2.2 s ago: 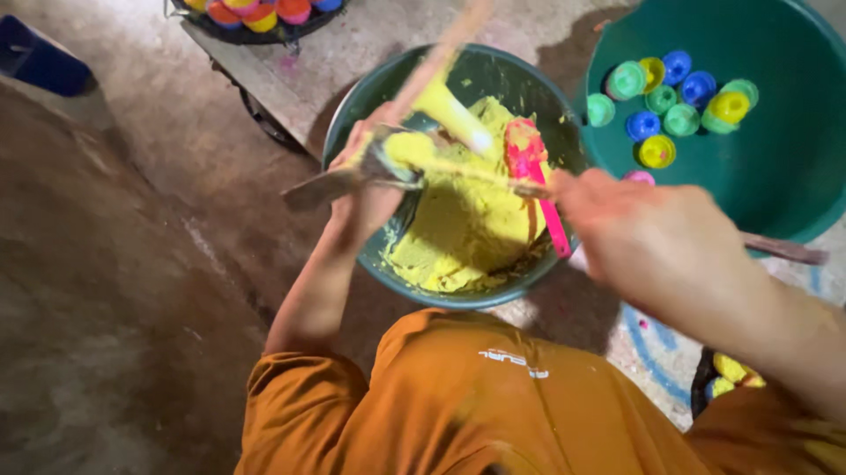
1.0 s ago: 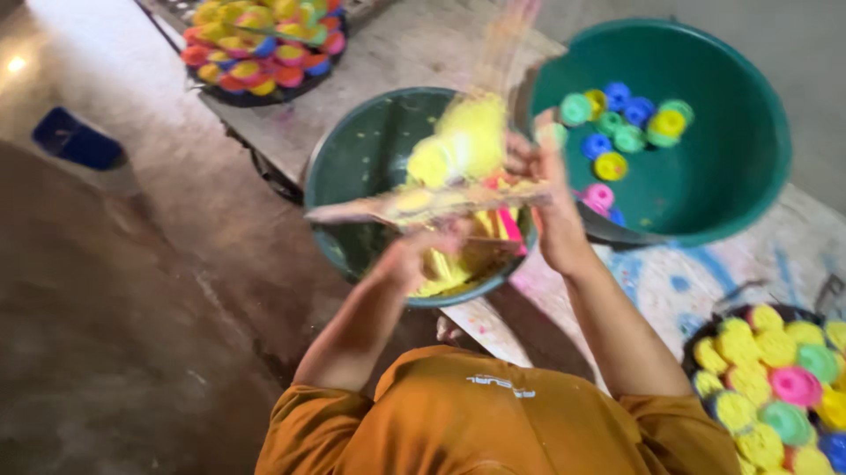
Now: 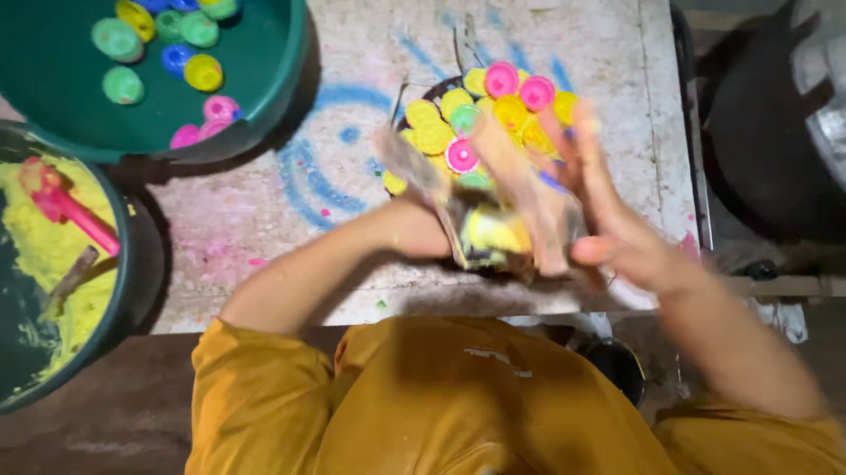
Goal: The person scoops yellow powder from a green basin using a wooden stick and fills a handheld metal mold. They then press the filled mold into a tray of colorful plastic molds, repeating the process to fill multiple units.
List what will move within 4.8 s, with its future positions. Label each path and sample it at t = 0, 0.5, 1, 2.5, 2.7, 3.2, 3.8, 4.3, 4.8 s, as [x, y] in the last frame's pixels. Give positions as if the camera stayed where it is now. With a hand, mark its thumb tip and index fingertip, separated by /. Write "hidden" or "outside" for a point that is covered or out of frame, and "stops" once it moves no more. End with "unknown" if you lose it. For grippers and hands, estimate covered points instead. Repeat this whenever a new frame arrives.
wooden-handled dough press with brass barrel: [500, 222] [522, 233] [522, 205] [504, 185] [514, 178] [540, 178] [574, 160] [510, 186] [487, 164]
left hand: [497, 245]/[513, 210] [437, 136]/[493, 93] [444, 122]/[465, 104] [445, 96]/[456, 101] [448, 82]/[458, 90] [474, 176]/[476, 159] [461, 175]/[464, 173] [413, 87]/[470, 77] [408, 105]/[420, 109]
right hand: [556, 214]/[561, 162] [618, 269]/[581, 289] [601, 228]/[564, 253] [556, 215]/[546, 259] [561, 210]/[548, 243] [583, 214]/[552, 224] [619, 207]/[569, 211] [567, 194]/[539, 227] [524, 166]/[539, 214]

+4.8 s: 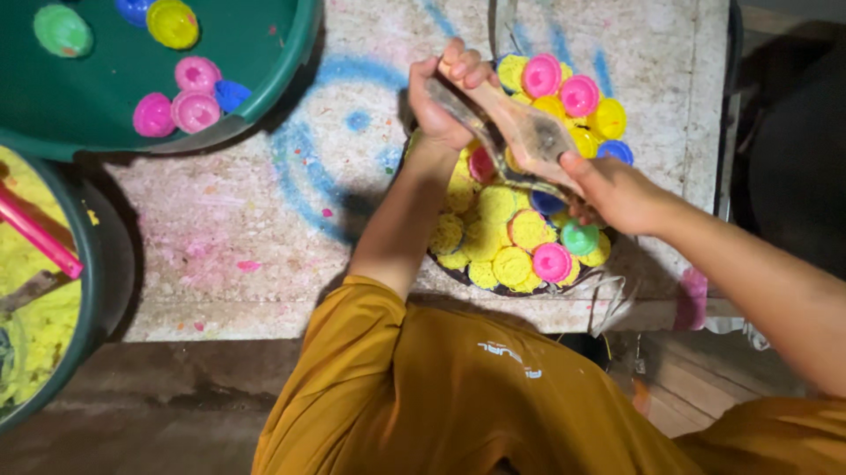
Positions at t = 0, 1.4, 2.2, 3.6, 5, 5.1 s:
wooden-handled dough press with brass barrel: [522, 145] [529, 114] [608, 84] [31, 437] outside outside
flat wooden stick: [32, 290] [32, 290] [32, 290] hidden outside outside
left hand: [429, 58]/[444, 64] [438, 7]/[456, 15] [456, 167]/[482, 98] [107, 431]/[131, 397] outside outside
right hand: [568, 154]/[571, 206] [567, 129]/[570, 167] [632, 138]/[616, 157] outside [20, 322]/outside [21, 294]/outside

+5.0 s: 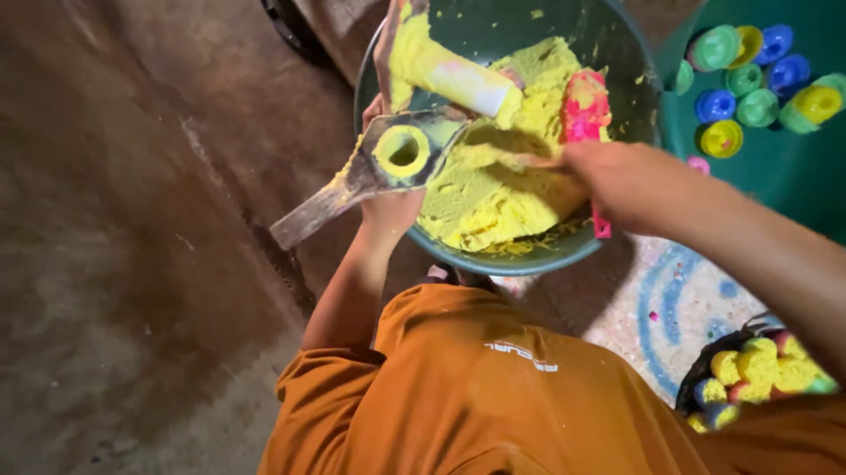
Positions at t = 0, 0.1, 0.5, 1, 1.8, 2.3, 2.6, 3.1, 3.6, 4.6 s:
wooden-handled dough press with brass barrel: [407, 132] [403, 134] [410, 133] [478, 156] [508, 166] [508, 151] [493, 142] [471, 113] [481, 79] [812, 397]
flat wooden stick: [555, 162] [580, 155] [534, 200] [670, 229] [632, 236] [648, 237] [757, 209] [735, 243] [572, 192] [556, 184]
left hand: [437, 143]/[404, 97] [435, 142]/[393, 89] [444, 139]/[406, 93] [482, 177]/[472, 112] [514, 188]/[537, 125] [519, 157]/[530, 99] [500, 148]/[510, 98] [496, 149]/[501, 110] [496, 103]/[491, 56] [688, 371]/[740, 349]
right hand: [581, 190]/[565, 166] [609, 188]/[586, 158] [563, 226]/[532, 194] [666, 251]/[638, 206] [596, 232]/[594, 216] [599, 225]/[596, 205] [717, 241]/[706, 215] [656, 225]/[639, 199] [586, 218]/[576, 182] outside

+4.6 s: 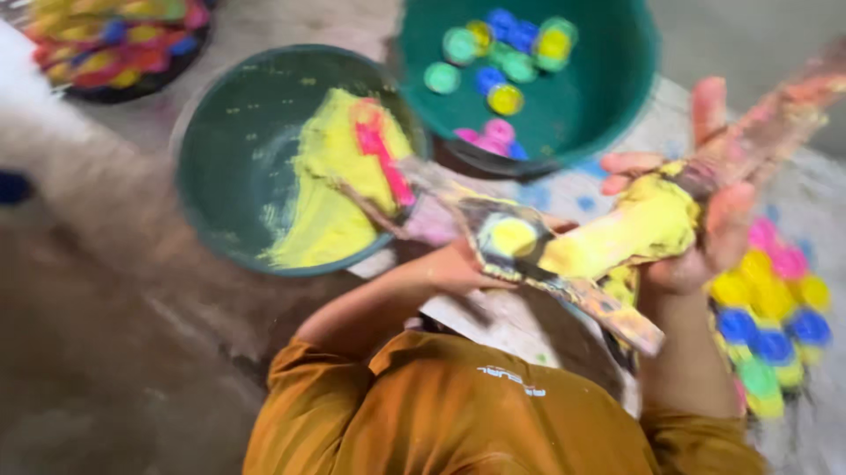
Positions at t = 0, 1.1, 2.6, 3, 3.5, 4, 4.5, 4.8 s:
wooden-handled dough press with brass barrel: [582, 244] outside outside outside [782, 411] [666, 337] [657, 303] [643, 299]
round black tray of colorful molds: [747, 323] [742, 326] [646, 310] [639, 309] [627, 329] [652, 309] stops
left hand: [527, 280]/[548, 239] [627, 306]/[644, 277] [547, 288]/[549, 264] [572, 233]/[587, 230] [604, 224]/[606, 228] [647, 231]/[705, 223] [610, 210]/[636, 199] [588, 213]/[612, 208]
right hand: [733, 199]/[743, 114] outside outside outside outside/[738, 420] [733, 398]/[656, 402] [718, 354]/[683, 378] [693, 339]/[671, 380]

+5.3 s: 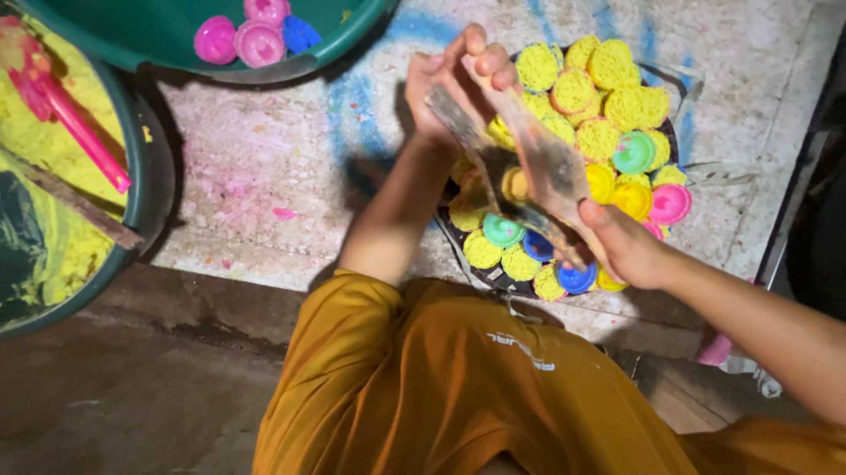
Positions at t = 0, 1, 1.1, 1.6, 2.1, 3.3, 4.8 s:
wooden-handled dough press with brass barrel: [531, 174] [557, 152] [552, 150] [594, 159] [566, 206] [547, 187] [604, 160]
left hand: [440, 58]/[476, 50] [467, 19]/[519, 20] [464, 21]/[521, 33] [450, 185]/[473, 147] [445, 101]/[475, 110] [458, 78]/[469, 94] [534, 35]/[541, 68]
right hand: [595, 202]/[557, 235] [613, 186]/[574, 213] [615, 193]/[573, 213] [643, 206]/[597, 209] [614, 222]/[600, 267] [591, 208]/[596, 244] [653, 184]/[644, 221]

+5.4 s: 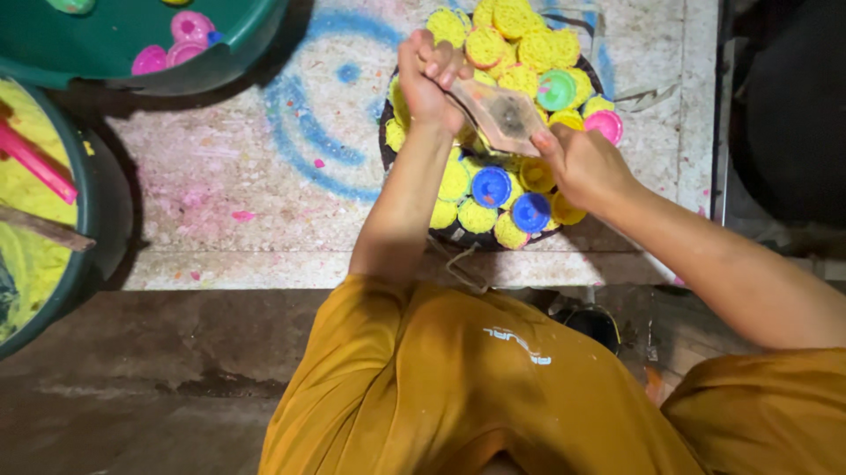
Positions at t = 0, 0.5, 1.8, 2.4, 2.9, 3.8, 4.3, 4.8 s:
wooden-handled dough press with brass barrel: [500, 119] [534, 115] [656, 188] [664, 199] [507, 280] [48, 470] [89, 306] [15, 319]
left hand: [418, 36]/[427, 63] [468, 59]/[486, 70] [470, 185]/[485, 162] [476, 181]/[498, 150] [510, 285]/[550, 245] outside/[91, 451] [131, 348]/[141, 333] [68, 351]/[59, 346]
right hand: [540, 135]/[556, 152] [576, 131]/[585, 155] [669, 233]/[615, 221] [673, 253]/[624, 222] [564, 331]/[588, 295] [179, 447]/[181, 387] outside outside

